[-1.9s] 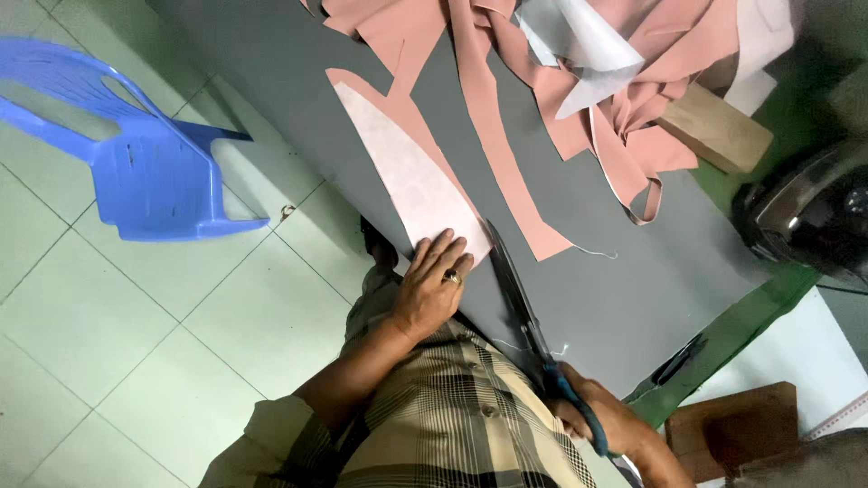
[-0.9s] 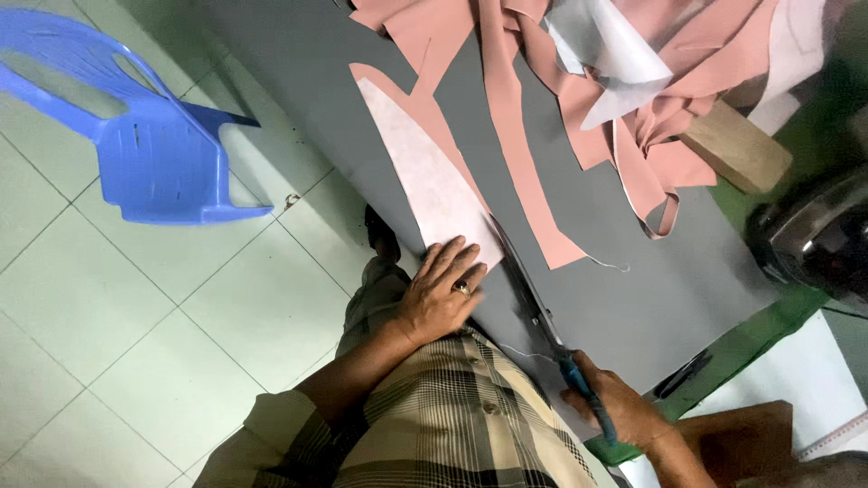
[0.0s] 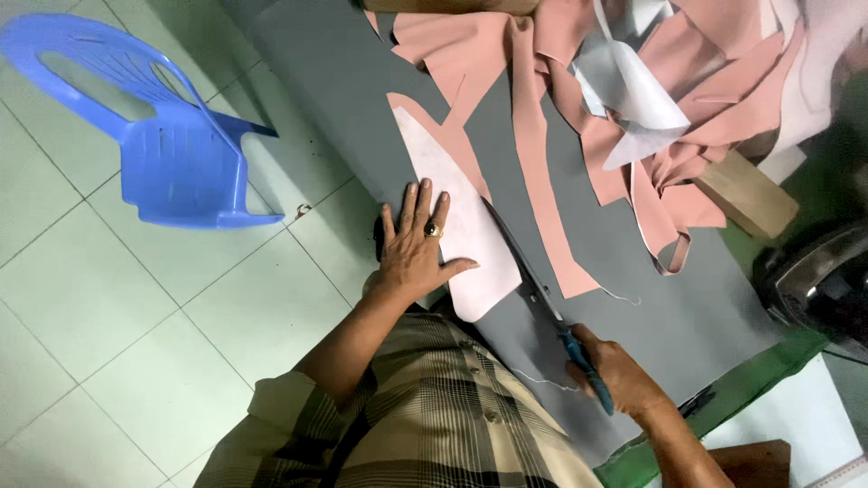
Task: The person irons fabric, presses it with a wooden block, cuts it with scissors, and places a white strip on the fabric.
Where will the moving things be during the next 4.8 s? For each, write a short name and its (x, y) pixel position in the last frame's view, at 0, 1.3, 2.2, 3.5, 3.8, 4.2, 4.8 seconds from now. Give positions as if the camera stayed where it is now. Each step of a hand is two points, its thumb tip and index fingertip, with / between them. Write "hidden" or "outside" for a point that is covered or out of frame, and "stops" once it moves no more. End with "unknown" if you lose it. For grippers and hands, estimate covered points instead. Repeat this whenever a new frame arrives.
large scissors with blue handles: (549, 309) (523, 240) (507, 213) (565, 275) (560, 328) (600, 309) (559, 393)
tapered pink fabric piece with white backing: (458, 224) (459, 220) (459, 213) (459, 224) (458, 232) (509, 138) (471, 215)
long pink fabric strip: (534, 169) (534, 169) (534, 169) (534, 169) (534, 169) (584, 139) (598, 138)
left hand: (477, 264)/(444, 192) (448, 191)/(408, 136) (449, 193)/(410, 134) (441, 188)/(408, 169) (425, 175)/(416, 176) (497, 118)/(514, 69) (484, 245)/(513, 243)
right hand: (570, 367)/(570, 355) (551, 297)/(552, 282) (535, 269)/(526, 245) (549, 319)/(556, 325) (561, 388)/(564, 397) (579, 364)/(576, 364) (558, 458)/(553, 458)

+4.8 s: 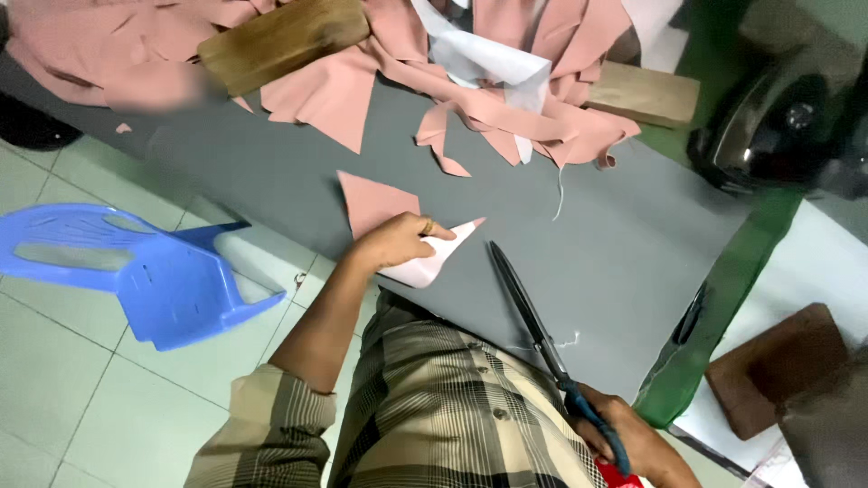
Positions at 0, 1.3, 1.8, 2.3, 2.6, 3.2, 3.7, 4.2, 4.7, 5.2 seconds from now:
large scissors with blue handles: (551, 355) (616, 271) (585, 220) stops
black steam iron: (780, 119) (780, 119) (793, 117) (794, 180) (550, 293) (451, 231) (410, 219) (378, 221) (354, 217) (339, 206)
tapered pink fabric piece with white backing: (400, 230) (501, 276) (365, 185) (403, 263) (392, 249) (379, 282) stops
left hand: (423, 252)/(451, 237) (432, 193)/(392, 146) (430, 230)/(431, 224) (488, 295)/(480, 290) (403, 234)/(373, 198) (378, 230)/(339, 194) (363, 238)/(318, 208) (352, 253)/(312, 227) (349, 258)/(312, 231) (346, 258)/(312, 230)
right hand: (575, 417)/(571, 419) (607, 322)/(634, 288) (807, 138)/(837, 125) (822, 117)/(777, 152) (543, 265)/(557, 257) (411, 186)/(446, 195) (356, 192)/(397, 192) (311, 196)/(356, 194) (280, 197)/(330, 192) (269, 191)/(314, 184)

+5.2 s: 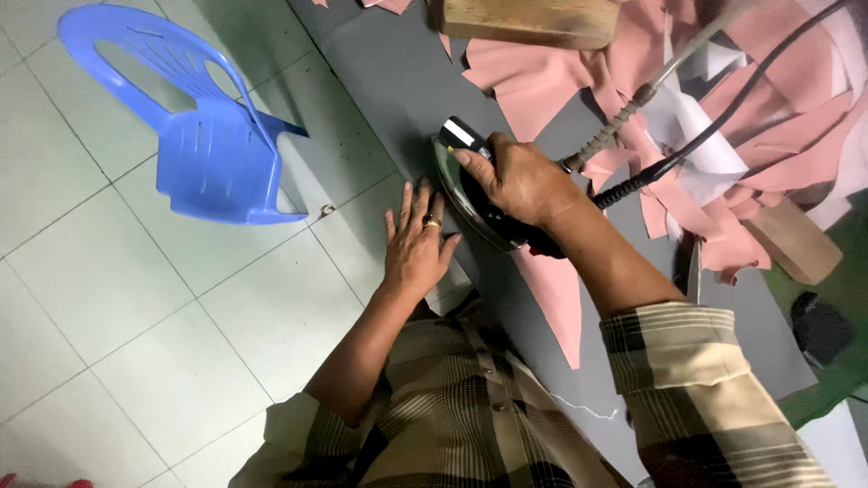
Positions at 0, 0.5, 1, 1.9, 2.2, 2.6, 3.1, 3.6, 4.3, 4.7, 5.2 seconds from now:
black steam iron: (486, 190) (525, 235) (531, 255) (502, 215) (513, 159) (559, 187) (591, 159) (597, 229) (603, 366) (619, 339) (623, 300)
wooden pressing block: (529, 19) (529, 19) (529, 19) (529, 19) (532, 19) (520, 21) (435, 150) (449, 161) (535, 220) (517, 202) (473, 163)
left hand: (457, 238)/(440, 195) (463, 235)/(470, 178) (461, 228)/(467, 181) (426, 148)/(424, 127) (518, 44)/outside (545, 43)/outside (447, 174)/(480, 132) (464, 186)/(500, 175) (532, 238)/(574, 256) (522, 233)/(555, 232) (474, 198)/(512, 195)
right hand: (463, 150)/(489, 161) (507, 185)/(527, 200) (518, 207)/(538, 218) (468, 171)/(492, 187) (477, 148)/(501, 176) (537, 177)/(552, 206) (568, 146)/(576, 173) (581, 216)/(582, 242) (593, 369)/(594, 383) (604, 337)/(603, 352) (599, 297)/(603, 308)

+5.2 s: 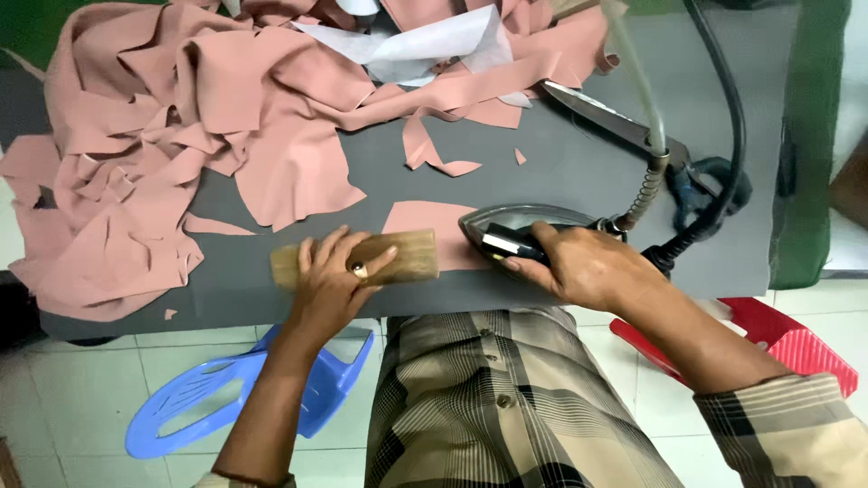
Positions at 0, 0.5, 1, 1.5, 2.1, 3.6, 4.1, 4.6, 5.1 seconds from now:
black steam iron: (532, 241) (455, 221) (424, 217) (416, 224) (381, 258) (497, 248) (581, 280) (619, 321) (654, 349)
wooden pressing block: (355, 259) (324, 281) (310, 285) (296, 290) (239, 278) (349, 260) (432, 224) (492, 235) (540, 245)
left hand: (380, 287)/(395, 254) (360, 298)/(369, 268) (353, 299)/(362, 270) (340, 301)/(347, 268) (295, 278)/(275, 239) (378, 278)/(392, 245) (437, 255)/(468, 227) (482, 262)/(522, 242) (521, 271)/(568, 254)
right hand: (514, 264)/(536, 248) (423, 234)/(456, 221) (388, 222)/(425, 213) (381, 216)/(418, 210) (345, 278)/(384, 256) (473, 246)/(501, 243) (577, 272)/(594, 277) (626, 308)/(633, 318) (653, 337)/(657, 351)

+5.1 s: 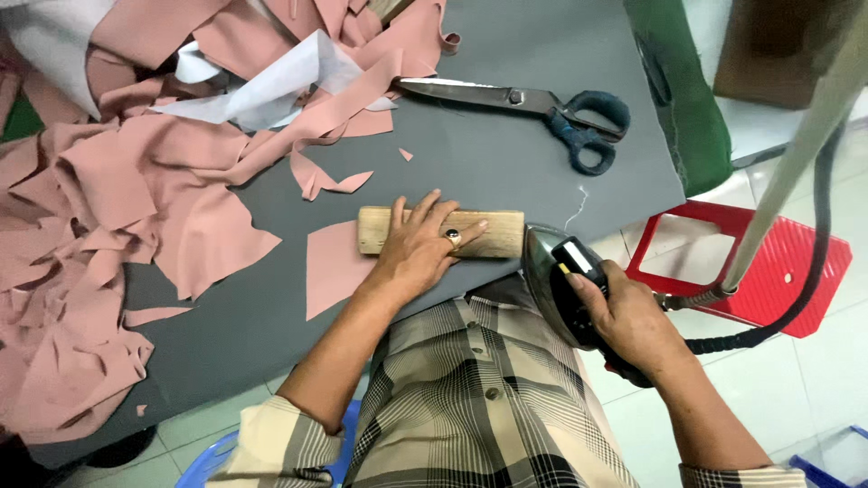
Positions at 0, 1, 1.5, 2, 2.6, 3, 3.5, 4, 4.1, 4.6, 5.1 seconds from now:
black steam iron: (576, 291) (478, 234) (420, 215) (349, 241) (330, 303) (407, 253) (541, 250) outside outside outside outside
wooden pressing block: (441, 232) (306, 256) (223, 275) (192, 290) (187, 307) (222, 307) (354, 252) (471, 209) (414, 220) (412, 229) (258, 280)
left hand: (451, 260)/(484, 229) (347, 275)/(344, 231) (287, 275)/(259, 236) (272, 277)/(234, 241) (270, 285)/(231, 248) (308, 300)/(294, 258) (403, 280)/(405, 262) (492, 246)/(510, 224) (451, 242)/(437, 218) (470, 245)/(463, 221) (343, 274)/(330, 238)
right hand: (567, 281)/(585, 293) (442, 251)/(471, 238) (375, 240)/(412, 222) (281, 277)/(328, 256) (258, 355)/(298, 321) (352, 261)/(396, 251) (512, 216)/(539, 224) outside outside outside (472, 222)/(473, 205)

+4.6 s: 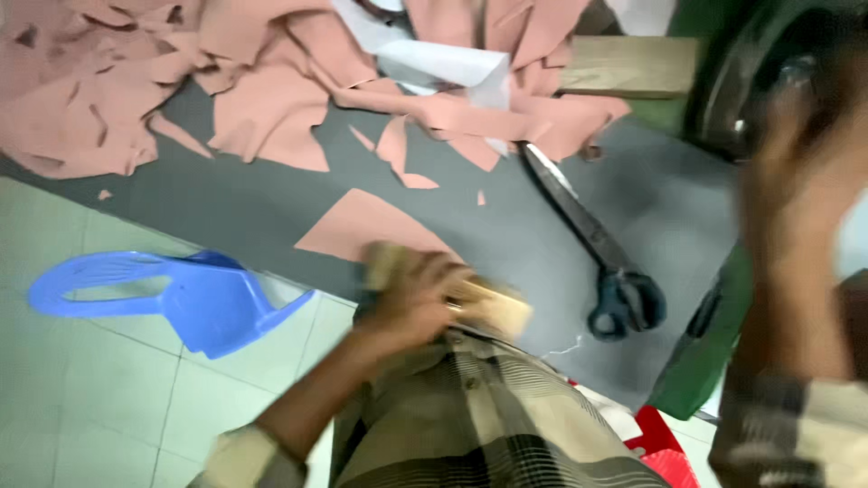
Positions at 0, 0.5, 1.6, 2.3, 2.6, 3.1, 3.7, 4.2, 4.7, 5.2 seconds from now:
large scissors with blue handles: (602, 248) (602, 248) (602, 248) (602, 248) (594, 227) (638, 241) stops
wooden pressing block: (445, 291) (295, 221) (30, 168) (30, 168) (105, 162) (59, 134) (42, 167) stops
tapered pink fabric piece with white backing: (373, 230) (373, 230) (407, 257) outside stops
large pink fabric remnant: (231, 61) (231, 61) (231, 61) (231, 61) (231, 61) (231, 61) (322, 152) (369, 167) (327, 135) (309, 130)
left hand: (470, 311)/(482, 290) (357, 239)/(372, 207) (353, 231)/(345, 225) (221, 76)/(209, 41) (210, 180)/(190, 140) (262, 112)/(242, 89) (388, 337)/(396, 321) (348, 272)/(344, 274) (142, 53)/(117, 38) (162, 166)/(155, 164)
right hand: (783, 98)/(803, 72) (486, 293)/(499, 283) (475, 315)/(488, 316) (549, 71)/(566, 66) (569, 226)/(605, 205) (465, 196)/(487, 172) (399, 204)/(412, 205) (560, 277)/(556, 278) (552, 277)/(548, 280) (414, 315)/(428, 334)

